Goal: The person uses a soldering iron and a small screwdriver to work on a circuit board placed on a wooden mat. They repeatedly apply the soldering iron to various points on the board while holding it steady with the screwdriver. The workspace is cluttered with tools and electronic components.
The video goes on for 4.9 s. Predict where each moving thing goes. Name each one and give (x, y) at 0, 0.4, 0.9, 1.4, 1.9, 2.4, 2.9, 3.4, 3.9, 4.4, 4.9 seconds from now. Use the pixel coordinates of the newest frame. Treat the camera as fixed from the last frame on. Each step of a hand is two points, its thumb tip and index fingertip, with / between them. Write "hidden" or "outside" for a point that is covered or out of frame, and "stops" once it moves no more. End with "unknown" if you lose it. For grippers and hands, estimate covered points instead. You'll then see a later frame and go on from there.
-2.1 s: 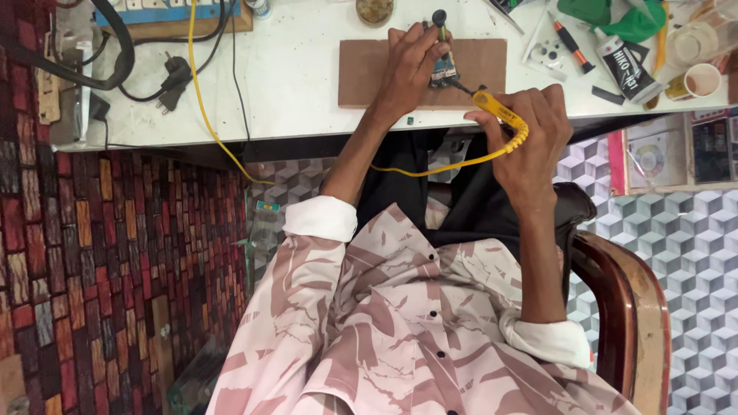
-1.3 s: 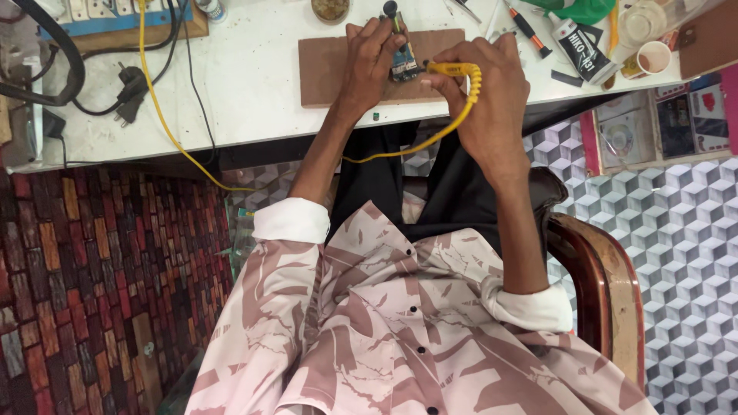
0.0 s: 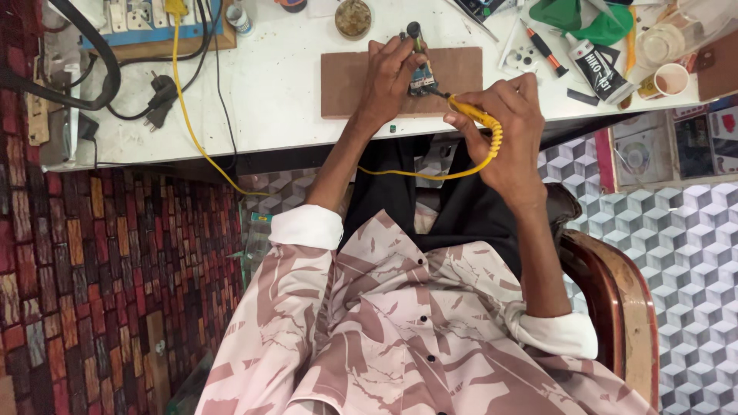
yellow soldering iron: (464, 107) (468, 111) (462, 109) (458, 112) (455, 111) (458, 110) (465, 107) (471, 111) (564, 32) outside (426, 10)
small green and black screwdriver: (419, 44) (421, 40) (420, 38) (421, 38) (419, 37) (421, 42) (419, 43) (420, 41) (416, 44) (407, 31) (412, 37)
right hand: (445, 114)/(461, 98) (451, 114)/(464, 104) (443, 116)/(454, 99) (446, 122)/(453, 105) (444, 122)/(450, 102) (448, 117)/(451, 104) (454, 109)/(464, 104) (469, 115)/(483, 112) (594, 40)/(581, 32) outside outside/(435, 1)

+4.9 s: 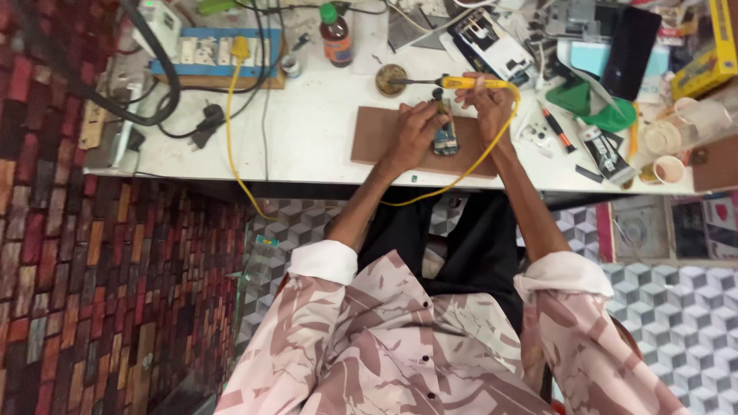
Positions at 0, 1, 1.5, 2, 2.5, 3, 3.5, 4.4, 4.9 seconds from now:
yellow soldering iron: (454, 83) (453, 86) (454, 88) (452, 90) (565, 160) (533, 167) (527, 171) (512, 170) (505, 172)
right hand: (478, 77)/(463, 77) (471, 83)/(459, 79) (467, 87)/(457, 82) (468, 89)/(459, 83) (595, 177)/(583, 164) (576, 183)/(556, 172) (570, 182)/(551, 172) (555, 177)/(533, 170) (536, 180)/(521, 174)

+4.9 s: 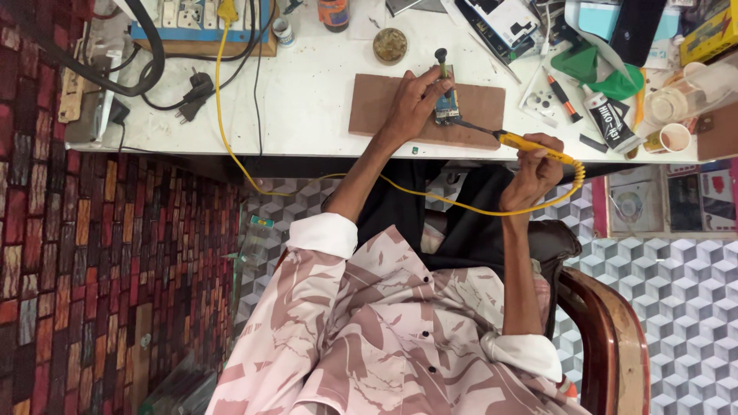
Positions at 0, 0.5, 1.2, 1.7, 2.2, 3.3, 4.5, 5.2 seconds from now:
yellow soldering iron: (512, 141) (490, 146) (495, 147) (503, 145) (497, 150) (503, 152) (490, 142) (500, 143)
blue phone circuit board: (446, 101) (466, 97) (448, 98) (450, 98) (456, 97) (452, 100) (466, 92) (452, 101)
right hand: (545, 148)/(528, 142) (493, 152)/(496, 147) (497, 153)/(498, 146) (508, 152)/(509, 145) (502, 158)/(507, 155) (514, 160)/(521, 163) (494, 151)/(503, 152) (503, 155)/(511, 152)

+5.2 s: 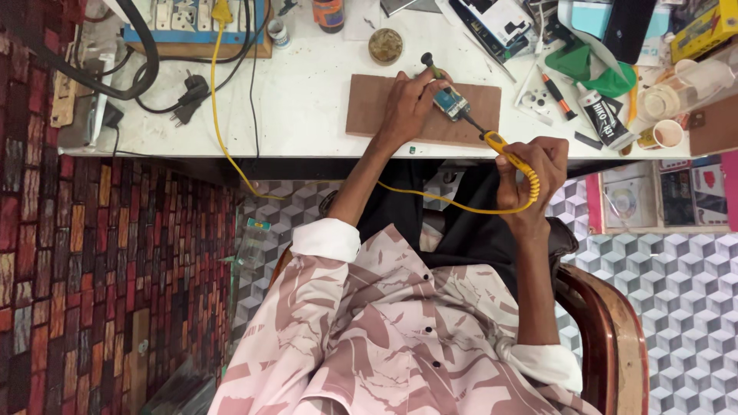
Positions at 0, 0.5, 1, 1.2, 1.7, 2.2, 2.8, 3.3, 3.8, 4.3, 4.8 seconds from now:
yellow soldering iron: (496, 142) (510, 134) (509, 133) (511, 133) (514, 132) (558, 131) (557, 120) (554, 115) (552, 122) (561, 122) (556, 125)
small green and black screwdriver: (435, 71) (434, 74) (438, 79) (439, 76) (438, 73) (440, 78) (436, 80) (442, 86) (441, 83) (437, 72) (440, 74)
blue phone circuit board: (447, 100) (443, 106) (441, 107) (443, 107) (443, 111) (445, 113) (445, 115) stops
left hand: (442, 81)/(447, 83) (443, 82)/(448, 85) (442, 86)/(446, 86) (439, 85)/(445, 84) (431, 90)/(444, 81) (437, 92)/(445, 84) (444, 90)/(451, 87) (448, 96)/(454, 95) (447, 90)/(454, 96) (442, 80)/(448, 92) (446, 81)/(452, 87)
right hand: (500, 153)/(507, 150) (517, 139)/(525, 140) (518, 139)/(525, 139) (519, 137)/(528, 138) (522, 139)/(530, 138) (588, 137)/(590, 138) (605, 121)/(593, 122) (600, 113)/(590, 114) (599, 117)/(587, 124) (611, 123)/(600, 126) (597, 127)/(595, 131)

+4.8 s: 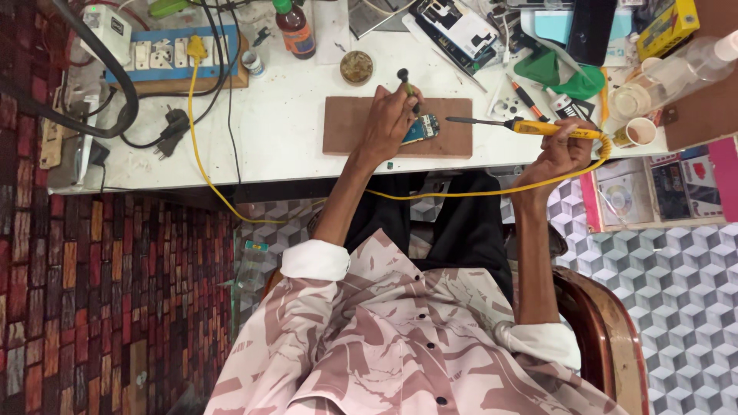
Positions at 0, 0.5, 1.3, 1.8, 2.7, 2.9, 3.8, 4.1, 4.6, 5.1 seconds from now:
yellow soldering iron: (526, 127) (525, 126) (524, 128) (535, 128) (511, 119) (509, 119) (505, 114) (507, 123) (531, 115) (519, 125)
small green and black screwdriver: (409, 89) (408, 91) (411, 90) (409, 95) (413, 99) (417, 102) (420, 102) (419, 100) (415, 100) (414, 98)
left hand: (415, 95)/(423, 100) (415, 98)/(421, 104) (415, 99)/(425, 106) (414, 101)/(423, 108) stops
right hand: (564, 125)/(563, 129) (568, 124)/(561, 128) (566, 124)/(563, 128) (575, 127)/(570, 128) (547, 107)/(542, 111) (543, 105)/(538, 111) (521, 104)/(521, 102) (529, 112)/(520, 117) (553, 111)/(543, 112) (549, 123)/(534, 121)

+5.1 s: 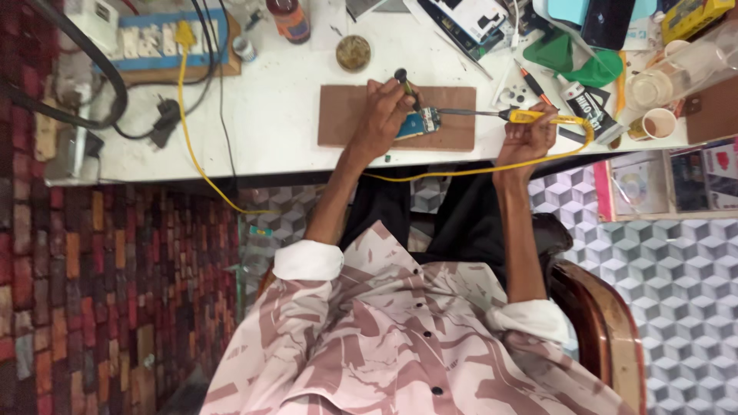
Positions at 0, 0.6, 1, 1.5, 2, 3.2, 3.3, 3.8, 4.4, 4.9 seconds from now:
yellow soldering iron: (521, 116) (514, 111) (511, 115) (500, 96) (489, 106) (479, 158) (491, 152) (522, 162) (544, 136) (553, 143)
small green and black screwdriver: (408, 88) (408, 87) (410, 88) (413, 88) (413, 88) (405, 88) (404, 85) (386, 79) (376, 79) (359, 112)
left hand: (412, 96)/(418, 99) (411, 94)/(416, 96) (413, 96)/(415, 98) (413, 97)/(416, 92) (412, 95)/(417, 96) (410, 98)/(410, 105) (408, 97)/(405, 98) (389, 80)/(404, 93) (379, 84)/(398, 89) (361, 115)/(374, 121)
right hand: (554, 115)/(538, 112) (543, 107)/(530, 107) (539, 102)/(527, 114) (530, 60)/(516, 91) (498, 92)/(498, 100) (479, 169)/(484, 153) (499, 160)/(501, 150) (537, 171)/(533, 171) (573, 152)/(556, 137) (579, 154)/(564, 145)

